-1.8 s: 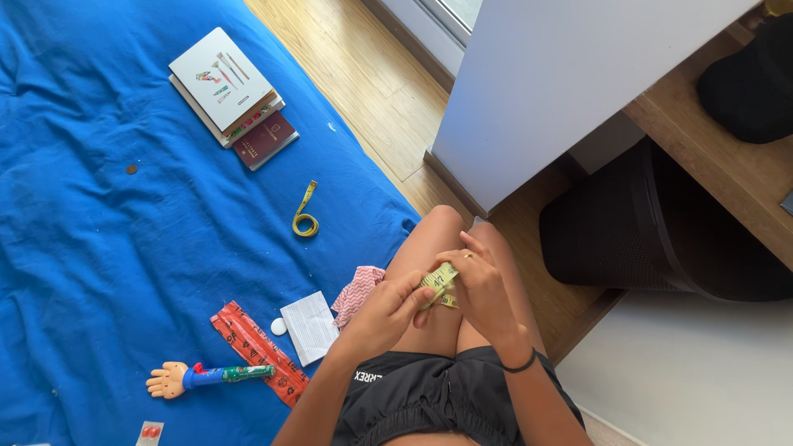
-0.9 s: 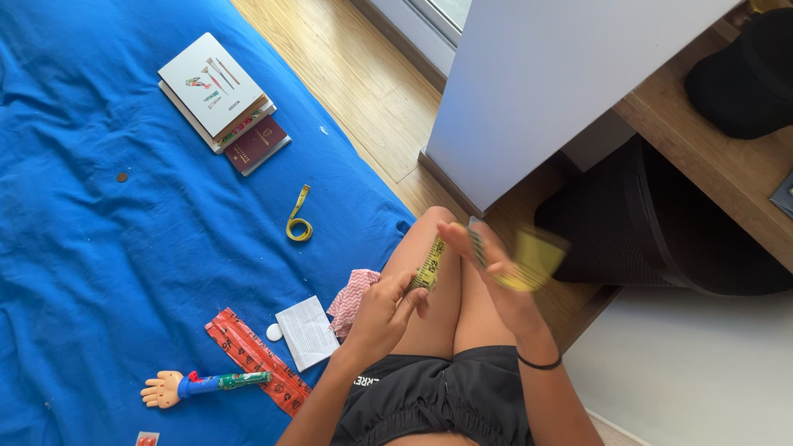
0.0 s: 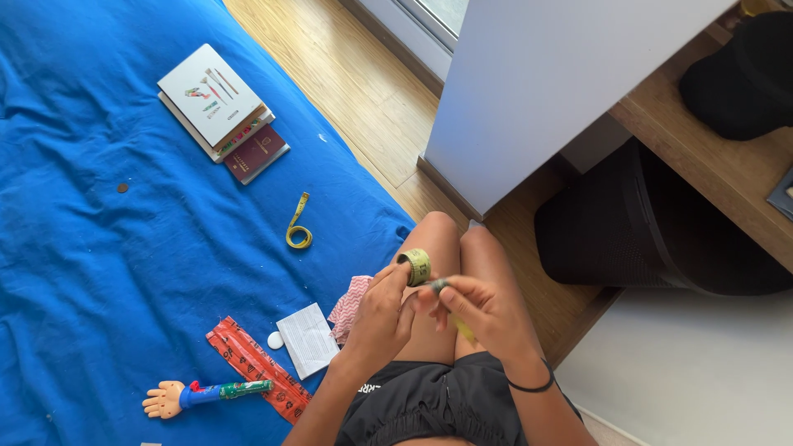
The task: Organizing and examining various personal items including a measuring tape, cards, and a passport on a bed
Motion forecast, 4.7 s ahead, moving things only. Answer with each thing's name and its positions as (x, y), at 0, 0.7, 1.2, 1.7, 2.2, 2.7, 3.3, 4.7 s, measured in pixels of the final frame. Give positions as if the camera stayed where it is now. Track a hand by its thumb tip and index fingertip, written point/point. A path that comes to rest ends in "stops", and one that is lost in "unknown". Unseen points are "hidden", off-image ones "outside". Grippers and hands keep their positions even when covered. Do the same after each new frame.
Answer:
yellow-green measuring tape: (416, 266) (414, 282) (403, 290) (331, 277) (300, 267) (280, 265) (292, 277) (268, 264)
left hand: (416, 288)/(428, 278) (405, 293)/(421, 282) (392, 308)/(408, 298) (321, 295)/(323, 270) (295, 273)/(295, 263) (279, 271)/(280, 266) (288, 281)/(287, 277) (238, 347)/(203, 352)
right hand: (442, 293)/(418, 296) (441, 290)/(413, 273) (417, 292)/(394, 277) (354, 276)/(348, 258) (310, 264)/(308, 251) (282, 258)/(285, 255) (296, 251)/(297, 249) (259, 325)/(260, 316)

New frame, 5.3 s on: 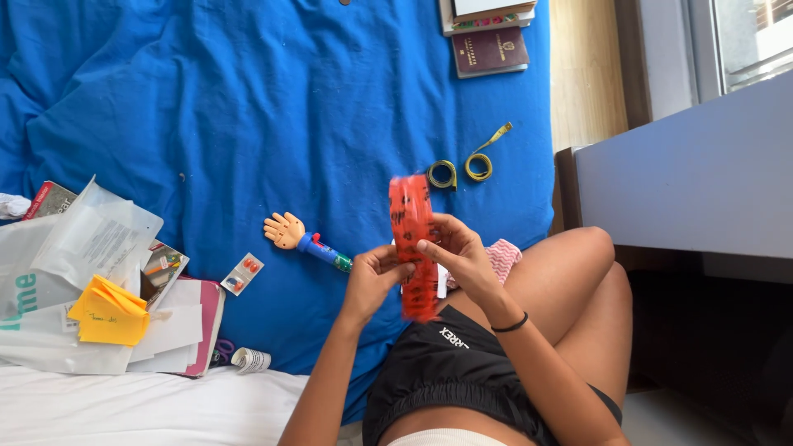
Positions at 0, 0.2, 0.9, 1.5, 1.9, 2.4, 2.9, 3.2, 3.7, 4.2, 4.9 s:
red printed plastic bag: (414, 248) (430, 251) (429, 280) (445, 282) (450, 291) (444, 282) (435, 279) (433, 261) (399, 240) (363, 191) (363, 191)
toy hand with blue handle: (316, 248) (316, 248) (316, 248) (316, 248) (316, 248) (316, 248) (316, 248) (316, 248) (316, 248) (321, 250) (567, 249)
left hand: (421, 266)/(415, 248) (431, 268)/(424, 255) (422, 253)/(427, 240) (450, 263)/(439, 255) (448, 264)/(449, 251) (434, 251)/(442, 251) (437, 250)/(436, 239) (436, 251)/(427, 227) (395, 230)/(391, 221) (343, 259)/(319, 265) (565, 307)/(552, 266)
right hand: (411, 242)/(412, 218) (424, 251)/(425, 239) (453, 256)/(442, 252) (446, 268)/(450, 254) (451, 269)/(460, 265) (465, 254)/(460, 258) (459, 244)/(453, 235) (435, 252)/(439, 237) (410, 225)/(405, 213) (357, 246)/(354, 230) (597, 272)/(566, 236)

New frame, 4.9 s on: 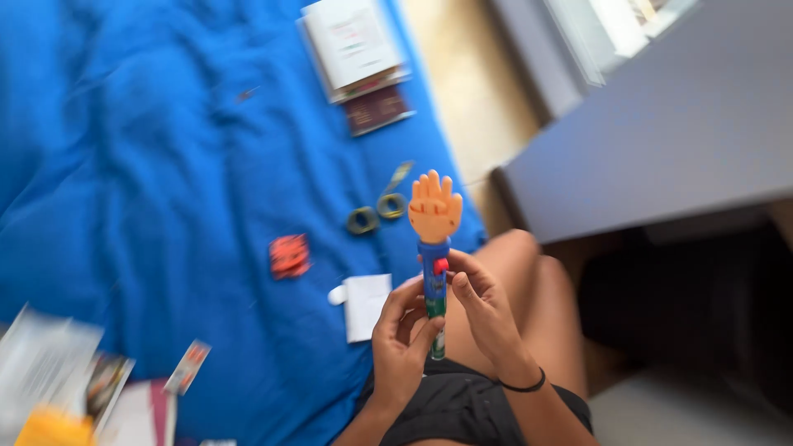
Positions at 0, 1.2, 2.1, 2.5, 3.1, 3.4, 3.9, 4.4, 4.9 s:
toy hand with blue handle: (435, 264) outside outside outside outside outside outside outside outside
left hand: (443, 316)/(426, 282) outside outside outside outside outside outside outside outside
right hand: (455, 277)/(435, 253) outside outside outside outside outside outside outside outside

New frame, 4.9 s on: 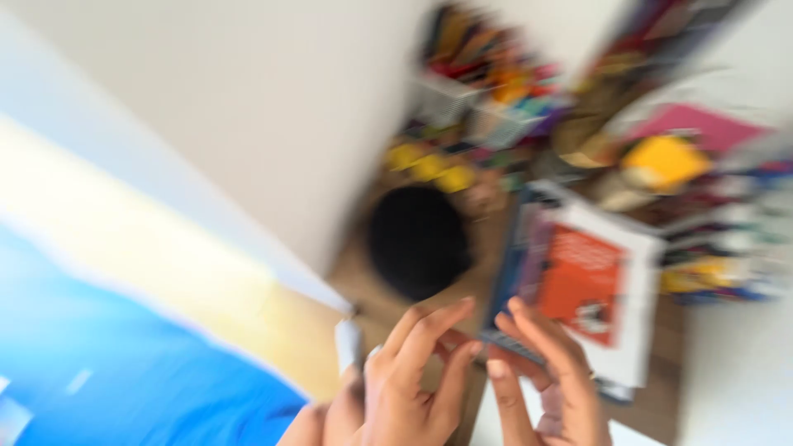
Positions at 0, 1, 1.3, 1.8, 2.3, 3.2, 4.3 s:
small white disc: hidden outside outside outside outside (480, 404) (706, 325)
left hand: (473, 340)/(468, 306) outside outside outside outside (467, 403)/(469, 390) (640, 415)/(648, 417)
right hand: (496, 367)/(518, 315) outside outside outside outside (482, 410)/(486, 385) (692, 390)/(691, 384)

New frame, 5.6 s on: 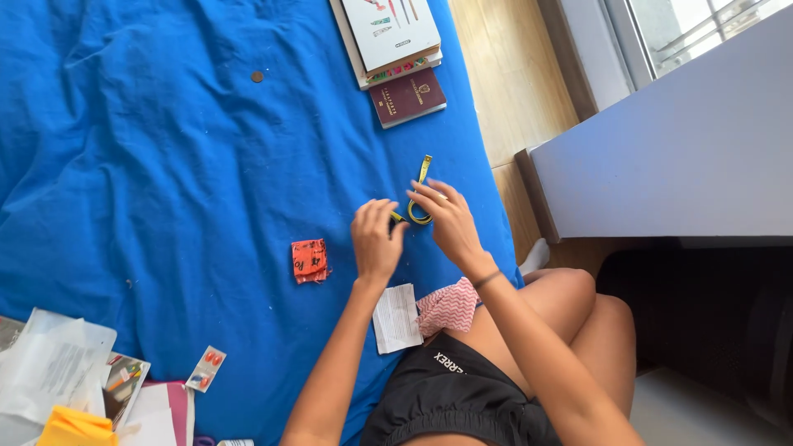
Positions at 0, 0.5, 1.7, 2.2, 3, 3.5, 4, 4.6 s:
yellow-green measuring tape: (394, 221) (381, 225) (380, 233) (389, 226) stops
yellow measuring tape: (420, 209) (429, 212) (385, 225) stops
folded white paper: (396, 318) (396, 318) (396, 318) (396, 318) (415, 295) (549, 298) outside outside
left hand: (405, 224)/(394, 205) (429, 222)/(418, 199) (396, 238)/(363, 203) (339, 251)/(332, 247) (412, 300)/(404, 288) (523, 299)/(520, 296) outside outside
right hand: (434, 206)/(410, 196) (441, 205)/(439, 203) (388, 215)/(389, 211) (387, 231)/(380, 223) (426, 289)/(429, 261) (592, 314)/(596, 297) outside outside

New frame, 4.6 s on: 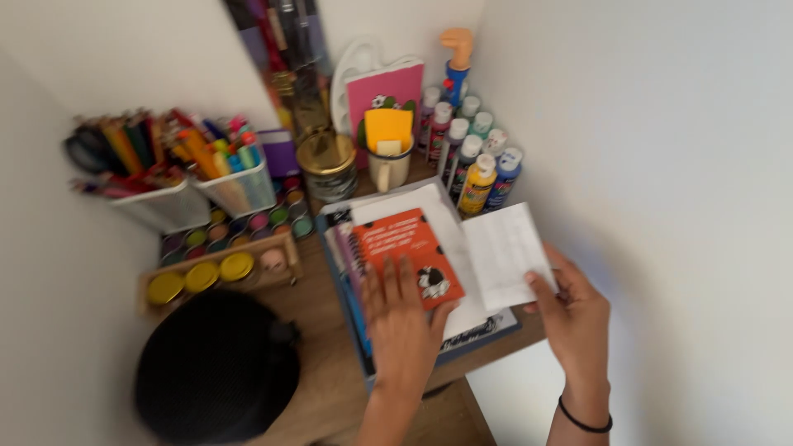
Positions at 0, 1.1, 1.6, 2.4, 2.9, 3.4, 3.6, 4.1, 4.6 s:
left hand: (457, 300)/(405, 258) (441, 302)/(418, 280) (392, 296)/(341, 267) outside outside outside outside unknown
right hand: (532, 278)/(548, 245) (460, 260)/(470, 236) (433, 272)/(454, 232) outside outside outside outside outside outside

